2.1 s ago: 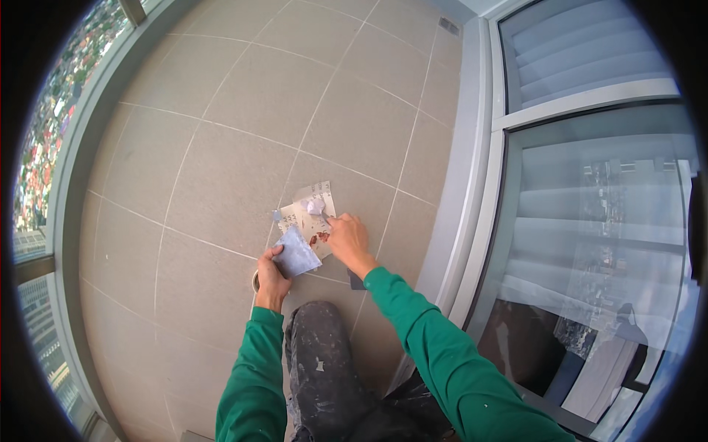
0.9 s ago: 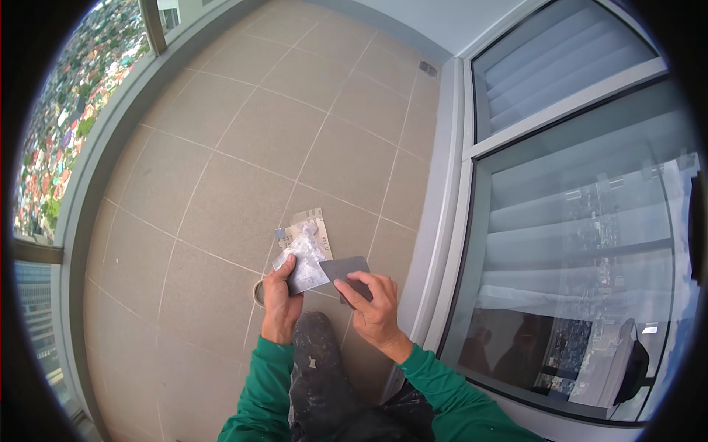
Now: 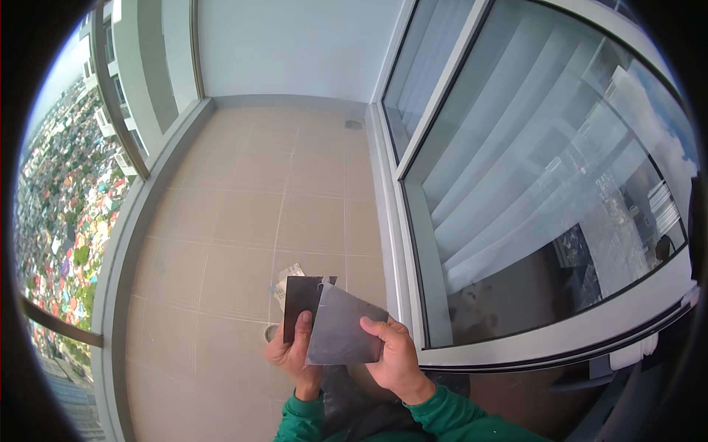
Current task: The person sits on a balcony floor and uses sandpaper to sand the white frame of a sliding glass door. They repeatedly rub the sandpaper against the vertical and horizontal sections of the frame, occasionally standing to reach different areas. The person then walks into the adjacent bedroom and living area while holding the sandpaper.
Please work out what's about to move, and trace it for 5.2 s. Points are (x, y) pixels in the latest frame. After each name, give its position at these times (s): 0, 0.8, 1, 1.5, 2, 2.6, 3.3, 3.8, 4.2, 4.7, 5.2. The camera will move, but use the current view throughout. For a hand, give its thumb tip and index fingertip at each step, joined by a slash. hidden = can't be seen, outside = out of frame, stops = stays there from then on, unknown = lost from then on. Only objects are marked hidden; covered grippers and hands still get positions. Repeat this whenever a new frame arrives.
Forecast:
putty-smeared metal scraper plate: (303, 304) (394, 368) (403, 351) (405, 328) (413, 325) (430, 325) (400, 309) (393, 337) (290, 349) (354, 340) (322, 338)
gray metal scraper blade: (345, 327) (414, 398) (457, 409) hidden hidden hidden hidden (503, 400) (409, 355) (387, 336) (394, 344)
left hand: (303, 316)/(301, 310) (389, 403)/(386, 383) (394, 373)/(393, 358) (390, 351)/(386, 330) (394, 347)/(390, 328) (409, 344)/(406, 326) (372, 332)/(380, 317) (374, 333)/(379, 326) (275, 346)/(278, 337) (346, 336)/(345, 330) (311, 333)/(310, 326)
right hand: (367, 322)/(355, 314) (443, 394)/(423, 377) (481, 403)/(466, 387) unknown

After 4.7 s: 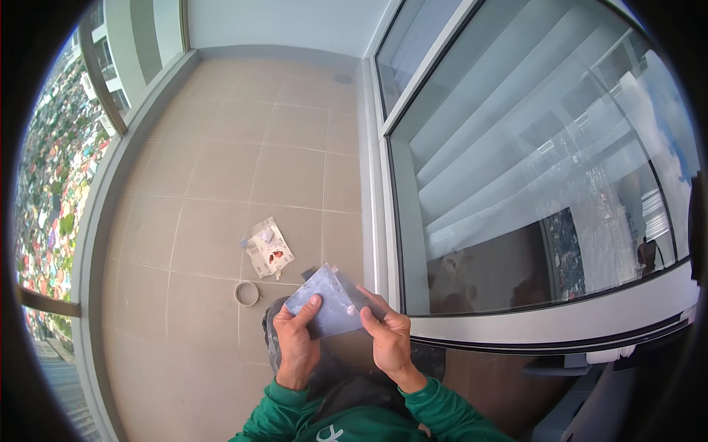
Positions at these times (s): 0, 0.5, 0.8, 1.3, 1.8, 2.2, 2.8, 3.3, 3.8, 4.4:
putty-smeared metal scraper plate: (324, 303) (290, 299) (233, 313) (233, 332) (232, 331) (232, 331) (238, 292) (226, 265) (243, 286) (247, 272)
gray metal scraper blade: (360, 301) (368, 310) (340, 287) (291, 263) (285, 257) (285, 262) (285, 254) (309, 256) (298, 288) (296, 306)
left hand: (315, 298)/(315, 291) (278, 293)/(278, 285) (217, 309)/(220, 302) (219, 328)/(222, 325) (218, 327)/(222, 327) (218, 326)/(222, 325) (224, 290)/(228, 289) (212, 268)/(216, 264) (234, 283)/(239, 280) (238, 269)/(244, 267)
right hand: (363, 310)/(357, 287) (377, 308)/(366, 297) (344, 282)/(339, 276) (292, 265)/(294, 261) (287, 263)/(285, 257) (289, 268)/(285, 261) (288, 260)/(283, 253) (313, 258)/(309, 248) (301, 277)/(299, 276) (281, 288)/(280, 289)

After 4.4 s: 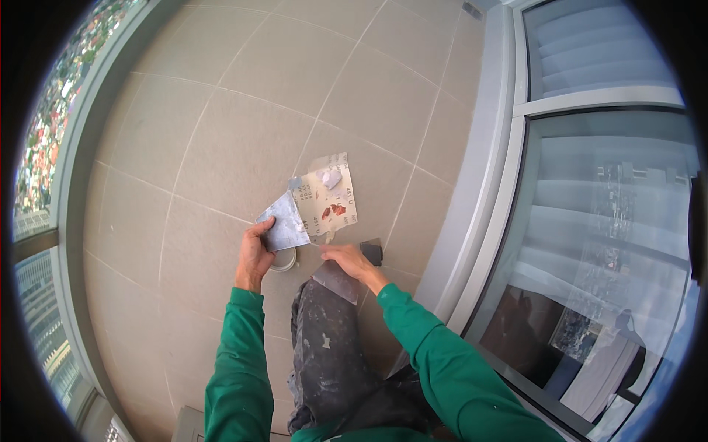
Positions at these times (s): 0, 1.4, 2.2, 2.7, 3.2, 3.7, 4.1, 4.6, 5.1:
putty-smeared metal scraper plate: (283, 223) (283, 279) (291, 274) (247, 261) (284, 265) (286, 264) (283, 270) (267, 301) (319, 390)
gray metal scraper blade: (337, 281) (357, 313) (385, 340) (330, 284) (339, 255) (321, 260) (312, 276) (314, 330) (390, 418)
masking tape roll: (283, 257) (283, 257) (283, 257) (242, 240) (238, 245) stops
left hand: (272, 217)/(280, 213) (269, 274)/(279, 269) (279, 269)/(291, 259) (234, 259)/(240, 251) (275, 264)/(277, 260) (280, 264)/(280, 263) (274, 271)/(276, 265) (252, 302)/(258, 290) (299, 394)/(309, 371)
right hand: (325, 255)/(320, 249) (337, 283)/(318, 258) (371, 315)/(360, 291) (331, 253)/(325, 262) (340, 243)/(348, 236) (324, 252)/(330, 244) (314, 281)/(307, 272) (331, 341)/(313, 339) (393, 423)/(375, 438)

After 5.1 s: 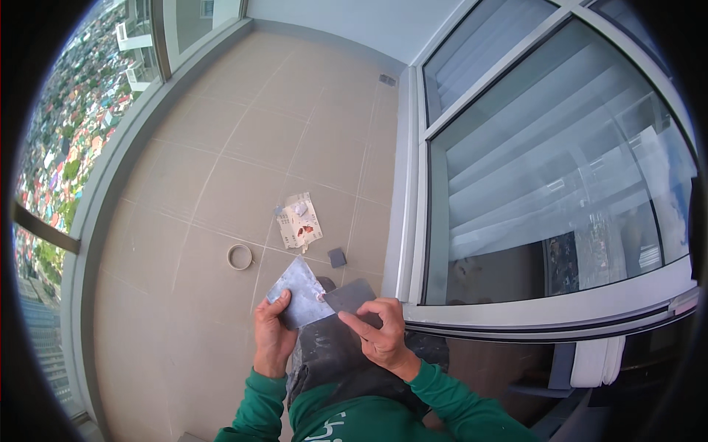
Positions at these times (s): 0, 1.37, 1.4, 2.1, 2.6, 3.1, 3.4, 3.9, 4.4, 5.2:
putty-smeared metal scraper plate: (300, 294) (428, 318) (428, 317) (439, 313) (434, 315) (445, 313) (443, 289) (461, 315) (466, 300) (553, 308)
gray metal scraper blade: (353, 302) (460, 324) (458, 324) (462, 317) (483, 343) (479, 337) (487, 333) (493, 334) (528, 344) (568, 369)
left hand: (286, 292)/(292, 281) (417, 334)/(417, 324) (417, 334)/(417, 323) (433, 325)/(431, 314) (411, 305)/(417, 303) (439, 301)/(439, 296) (438, 292)/(434, 278) (457, 336)/(457, 331) (465, 301)/(471, 293) (559, 302)/(559, 282)
right hand: (362, 323)/(344, 315) (449, 351)/(463, 338) (447, 351)/(460, 339) (457, 342)/(466, 330) (471, 349)/(482, 336) (470, 352)/(476, 346) (502, 340)/(501, 322) (504, 330)/(507, 315) (507, 362)/(523, 353) (567, 375)/(576, 356)

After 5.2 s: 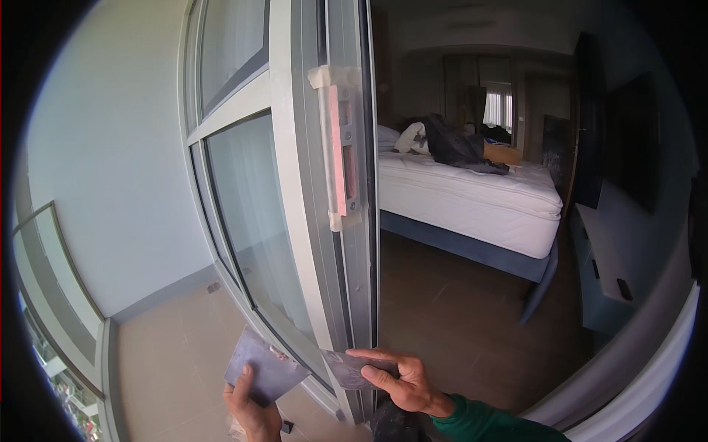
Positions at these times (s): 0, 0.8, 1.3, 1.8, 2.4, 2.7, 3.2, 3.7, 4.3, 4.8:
putty-smeared metal scraper plate: (263, 368) (278, 368) (283, 366) (290, 365) (292, 364) (292, 367) (287, 380) (271, 385) (287, 382) (262, 378)
gray metal scraper blade: (356, 369) (320, 360) (323, 352) (324, 351) (316, 358) (324, 353) (327, 363) (316, 374) (317, 371) (332, 382)
left hand: (247, 368)/(248, 354) (273, 373)/(274, 364) (277, 373)/(280, 367) (284, 371)/(288, 366) (288, 370)/(292, 365) (288, 372)/(293, 368) (265, 380)/(272, 371) (260, 380)/(260, 374) (280, 379)/(280, 369) (251, 376)/(250, 367)
right hand: (365, 371)/(351, 354) (331, 379)/(317, 357) (331, 375)/(319, 353) (337, 372)/(327, 348) (332, 376)/(322, 356) (336, 372)/(325, 349) (341, 378)/(330, 360) (335, 393)/(311, 383) (322, 381)/(314, 364) (344, 391)/(335, 378)

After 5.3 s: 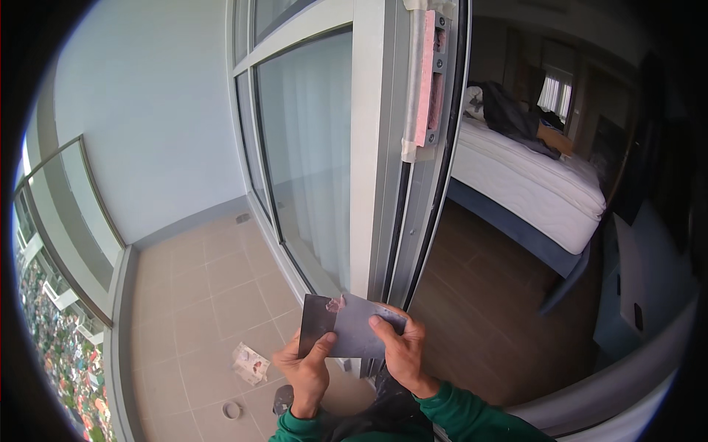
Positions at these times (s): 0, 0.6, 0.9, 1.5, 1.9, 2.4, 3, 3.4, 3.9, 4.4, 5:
putty-smeared metal scraper plate: (319, 324) (322, 336) (308, 331) (334, 241) (346, 238) (290, 243) (319, 294) (317, 296) (320, 297) stops
gray metal scraper blade: (365, 327) (349, 340) (366, 334) (461, 253) (457, 246) (465, 233) (506, 45) (498, 46) (493, 51) (496, 48) (516, 69)
left hand: (331, 336)/(327, 329) (300, 335)/(315, 329) (291, 327)/(309, 321) (321, 227)/(326, 226) (344, 226)/(345, 231) (266, 246)/(267, 236) (301, 290)/(304, 276) (295, 294)/(302, 281) (299, 296)/(306, 285) stops
right hand: (374, 319)/(371, 307) (359, 367)/(344, 355) (371, 366)/(354, 353) (473, 299)/(444, 289) (459, 295)/(436, 276) (470, 277)/(437, 263) (505, 102)/(481, 61) (488, 101)/(464, 62) (482, 115)/(485, 86) (486, 103)/(468, 63) (517, 133)/(487, 90)

